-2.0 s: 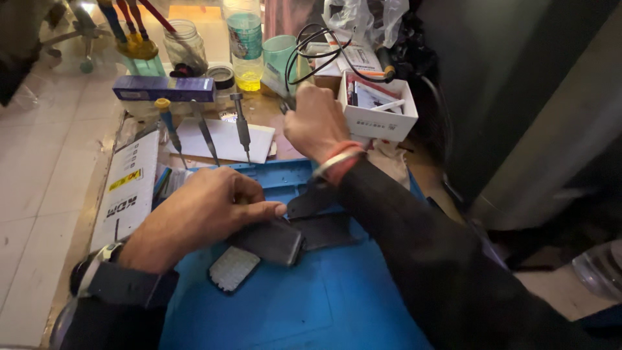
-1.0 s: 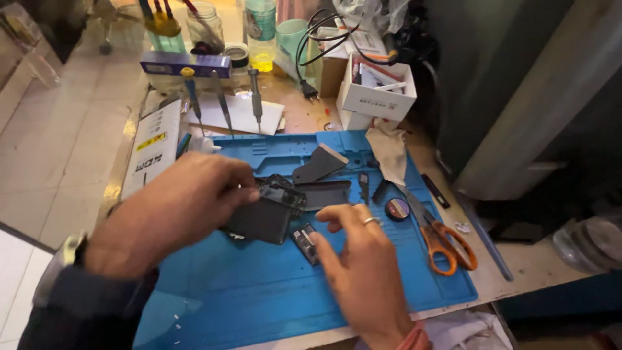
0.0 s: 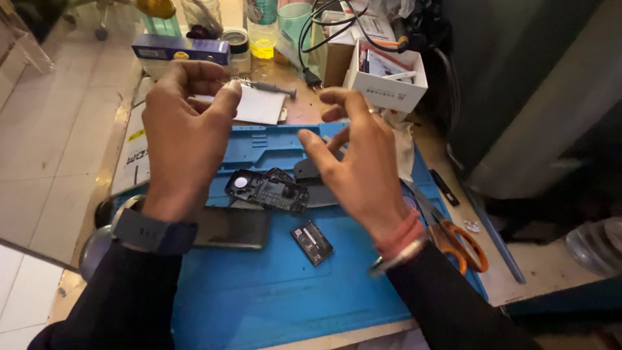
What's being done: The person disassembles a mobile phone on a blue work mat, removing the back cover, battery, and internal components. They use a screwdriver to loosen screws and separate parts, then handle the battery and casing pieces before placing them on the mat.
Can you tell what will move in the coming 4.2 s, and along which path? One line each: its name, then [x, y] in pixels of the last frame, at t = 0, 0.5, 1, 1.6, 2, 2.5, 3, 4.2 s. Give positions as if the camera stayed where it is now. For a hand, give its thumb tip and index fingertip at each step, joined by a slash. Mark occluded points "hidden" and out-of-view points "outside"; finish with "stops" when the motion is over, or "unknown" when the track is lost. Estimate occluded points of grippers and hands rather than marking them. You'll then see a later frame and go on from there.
left hand: [234, 83]/[223, 74] [205, 91]/[198, 85] [208, 93]/[199, 85] [209, 104]/[194, 82] [211, 106]/[194, 86] [209, 106]/[197, 88] [208, 102]/[194, 86] [223, 116]/[206, 82]
right hand: [302, 133]/[324, 95] [265, 122]/[275, 112] [243, 132]/[249, 106] [250, 144]/[249, 80] [245, 147]/[235, 113] [244, 150]/[229, 111] [237, 149]/[222, 96] [240, 153]/[225, 105]

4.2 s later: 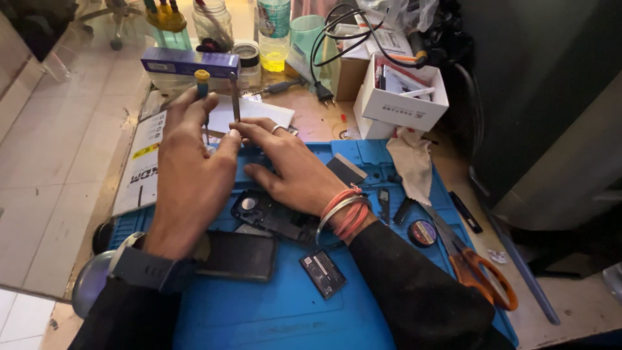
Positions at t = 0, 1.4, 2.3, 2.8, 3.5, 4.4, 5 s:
blue screwdriver with yellow cap: [203, 100] [197, 100] [197, 101] [193, 98] [175, 112] [139, 88] [193, 133]
left hand: [231, 133]/[215, 97] [215, 127]/[208, 102] [213, 127]/[207, 100] [203, 122]/[209, 93] [194, 108]/[163, 93] [184, 87]/[122, 30] [215, 128]/[186, 91]
right hand: [247, 170]/[234, 120] [264, 161]/[262, 121] [255, 164]/[259, 128] [258, 166]/[264, 138] [258, 165]/[263, 137] [283, 133]/[279, 120] [356, 191]/[347, 171]

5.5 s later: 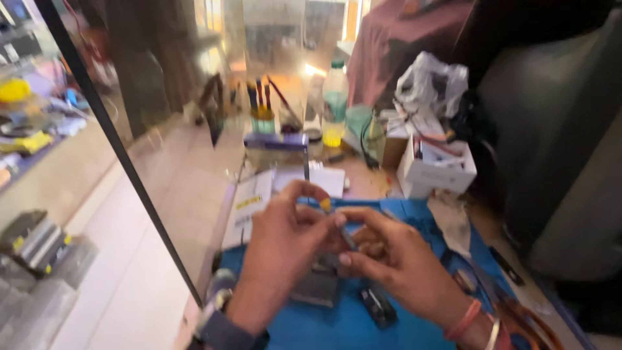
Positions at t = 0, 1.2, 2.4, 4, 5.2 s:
grey metal screwdriver: [335, 158] [335, 158] [335, 158] hidden [366, 300]
blue screwdriver with yellow cap: [340, 229] [410, 181] [428, 156] [342, 144] [411, 314]
left hand: [339, 217]/[323, 201] [299, 164]/[295, 170] [316, 159]/[310, 165] unknown
right hand: [346, 257]/[337, 215] [407, 194]/[398, 187] [431, 167]/[422, 154] [347, 147]/[347, 142] [412, 286]/[378, 301]

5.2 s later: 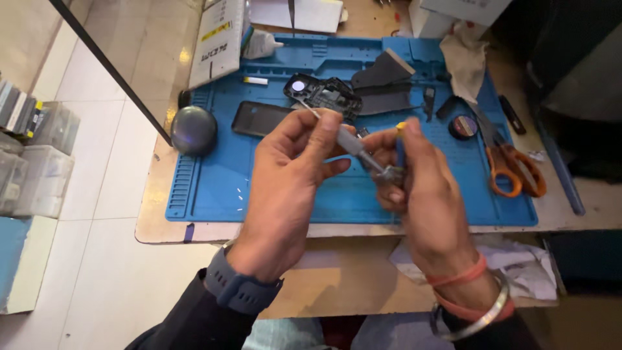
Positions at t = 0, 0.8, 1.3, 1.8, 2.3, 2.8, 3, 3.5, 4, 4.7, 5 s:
grey metal screwdriver: [354, 146] [360, 134] [438, 81] outside [400, 37] outside [433, 32] [450, 27] [415, 37] [403, 27] [393, 30]
blue screwdriver with yellow cap: [399, 156] [340, 112] outside outside [354, 31] [385, 38] [380, 72] [385, 68] [313, 21] [310, 8] [307, 18]
left hand: [330, 118]/[344, 126] [347, 110]/[356, 107] outside outside [354, 51]/[356, 15] [305, 6]/[313, 22] [303, 2]/[316, 26] [313, 9]/[324, 25] [320, 54]/[316, 44] [321, 35]/[313, 26] [320, 48]/[315, 41]
right hand: [407, 126]/[367, 145] [361, 138]/[339, 135] [418, 96]/[416, 89] [398, 1]/[389, 8] [364, 66]/[358, 52] [428, 16]/[424, 30] [416, 39]/[409, 57] [425, 52]/[415, 55] [409, 48]/[397, 45] [407, 23]/[409, 22] [389, 41]/[392, 32]

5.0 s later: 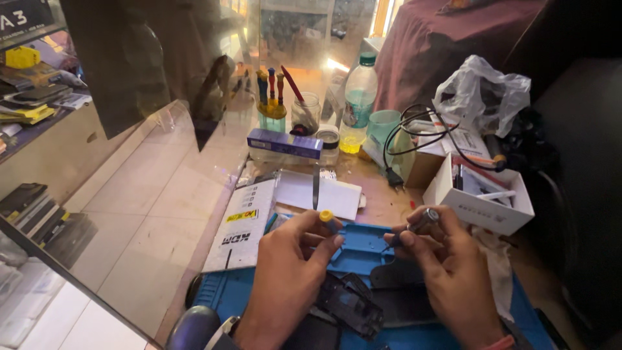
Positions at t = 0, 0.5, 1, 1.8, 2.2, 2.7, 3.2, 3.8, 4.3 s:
grey metal screwdriver: [412, 228] [400, 235] [422, 231] [390, 256] [371, 270] [418, 246] outside outside outside
blue screwdriver with yellow cap: [329, 225] [321, 224] [330, 249] hidden hidden [316, 247] stops
black inner phone frame with speaker: [350, 306] [350, 306] [350, 306] [356, 306] [359, 295] [388, 256] outside outside outside
left hand: [340, 237]/[335, 226] [333, 229]/[327, 218] [322, 251]/[324, 239] [350, 241]/[345, 236] [349, 231]/[345, 226] [339, 204]/[332, 208] [365, 218]/[358, 218] outside/[285, 319] outside/[292, 302]
right hand: [407, 233]/[409, 223] [397, 236]/[411, 214] [440, 222]/[444, 196] [343, 344]/[349, 267] [358, 316]/[351, 256] [389, 275]/[391, 235] outside/[435, 328] outside/[451, 348] outside

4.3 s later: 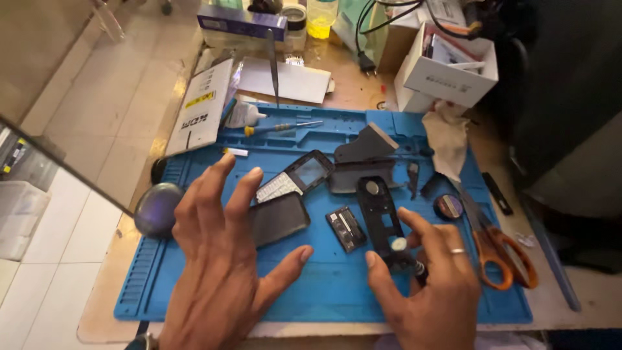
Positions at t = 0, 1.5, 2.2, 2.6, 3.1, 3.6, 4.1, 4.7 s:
black phone back cover: [275, 219] [275, 219] [257, 213] [286, 233] [334, 275] [342, 255] [330, 230] [339, 254]
grey metal screwdriver: [407, 257] [413, 246] [418, 282] [428, 280] [418, 261] [430, 256] [418, 267] [418, 266]
black inner phone frame with speaker: [382, 220] [392, 217] [385, 233] [384, 233] [373, 213] stops
left hand: [308, 252]/[255, 169] [285, 242]/[256, 189] [280, 225]/[241, 182] [308, 265]/[280, 210] [338, 304]/[335, 243] [326, 276]/[312, 218] [309, 247]/[312, 225] [323, 261]/[330, 238]
right hand: [372, 256]/[403, 212] [375, 243]/[413, 210] [383, 268]/[403, 235] [390, 280]/[410, 255] [382, 253]/[381, 234] [392, 248]/[387, 231] [369, 257]/[373, 258] [372, 256]/[373, 242]

